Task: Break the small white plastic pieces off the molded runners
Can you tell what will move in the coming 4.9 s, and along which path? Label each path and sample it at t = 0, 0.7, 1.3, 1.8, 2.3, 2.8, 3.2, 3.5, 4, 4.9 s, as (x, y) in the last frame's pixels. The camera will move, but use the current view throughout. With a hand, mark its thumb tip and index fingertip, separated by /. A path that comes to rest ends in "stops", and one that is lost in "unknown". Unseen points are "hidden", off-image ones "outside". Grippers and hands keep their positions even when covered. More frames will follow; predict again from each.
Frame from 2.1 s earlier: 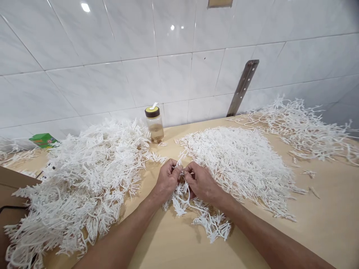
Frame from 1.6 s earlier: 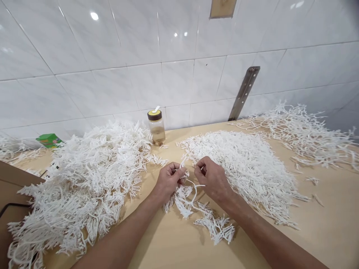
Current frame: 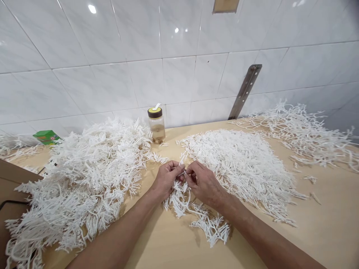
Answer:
white branched plastic runner with small pieces: (190, 205) (191, 203) (192, 203) (191, 207) (187, 207) (181, 206) (181, 206) (184, 205) (181, 206) (187, 207)
left hand: (188, 165)/(182, 170) (187, 166)/(184, 169) (182, 169)/(190, 167) (190, 170)/(188, 171) (186, 174)/(187, 166) (186, 165)/(184, 168) (185, 163)/(185, 168) (182, 160)/(182, 167) (183, 164)/(180, 171) (188, 165)/(184, 175)
right hand: (188, 175)/(189, 177) (201, 161)/(203, 164) (192, 168)/(192, 173) (192, 167)/(190, 170) (191, 163)/(189, 166) (191, 163)/(190, 169) stops

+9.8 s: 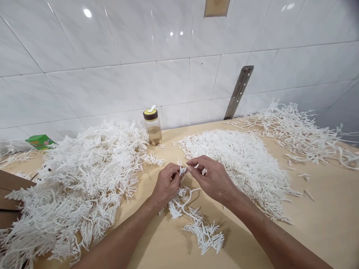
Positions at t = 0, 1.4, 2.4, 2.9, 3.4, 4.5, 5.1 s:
white branched plastic runner with small pieces: (188, 210) (186, 212) (186, 215) (186, 218) (185, 218) (185, 217) (187, 209)
left hand: (182, 171)/(182, 180) (185, 172)/(184, 180) (186, 177)/(186, 184) (186, 177)/(183, 186) (183, 177)/(185, 183) (182, 180)/(183, 189) (184, 168)/(184, 168)
right hand: (190, 168)/(187, 166) (195, 165)/(191, 162) (190, 174)/(188, 176) (189, 173)/(188, 178) (188, 172)/(189, 179) (188, 175)/(187, 180) (204, 157)/(205, 157)

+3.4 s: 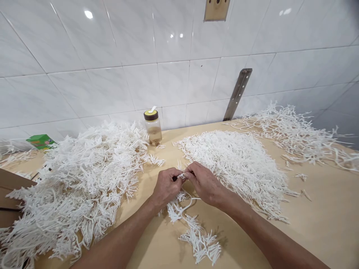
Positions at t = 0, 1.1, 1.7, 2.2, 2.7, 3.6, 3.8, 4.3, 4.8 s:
white branched plastic runner with small pieces: (185, 217) (185, 216) (187, 208) (187, 206) (181, 198) (178, 190) (177, 192) (182, 181) (184, 174)
left hand: (183, 177)/(185, 183) (182, 180)/(183, 188) (184, 168)/(184, 168) (173, 159)/(178, 163) (169, 157)/(174, 161) (165, 155)/(164, 159) (162, 153)/(164, 157) (179, 168)/(176, 157) (176, 161)/(172, 163)
right hand: (188, 172)/(189, 179) (187, 175)/(187, 179) (204, 157)/(204, 158) (195, 167)/(193, 174) (181, 188)/(185, 192) (181, 178)/(184, 184) (180, 178)/(187, 190) (186, 164)/(186, 172) (193, 160)/(191, 163)

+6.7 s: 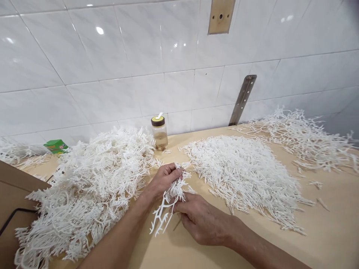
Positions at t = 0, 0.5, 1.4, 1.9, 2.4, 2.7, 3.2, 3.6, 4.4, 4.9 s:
white branched plastic runner with small pieces: (174, 194) (178, 202) (173, 198) (180, 216) (182, 215) (181, 215) (181, 215) stops
left hand: (185, 169)/(183, 176) (183, 169)/(181, 171) (184, 170)/(180, 176) (193, 177)/(186, 186) (192, 176)/(185, 186) (195, 178)/(186, 187) (193, 176)/(186, 185) stops
right hand: (186, 216)/(177, 222) (180, 217)/(179, 225) (170, 225)/(162, 209) (201, 175)/(195, 175) (196, 174)/(193, 177) (198, 175)/(195, 177) (198, 172)/(194, 175) (196, 175)/(194, 177) (199, 171)/(195, 171) (194, 176)/(193, 179)

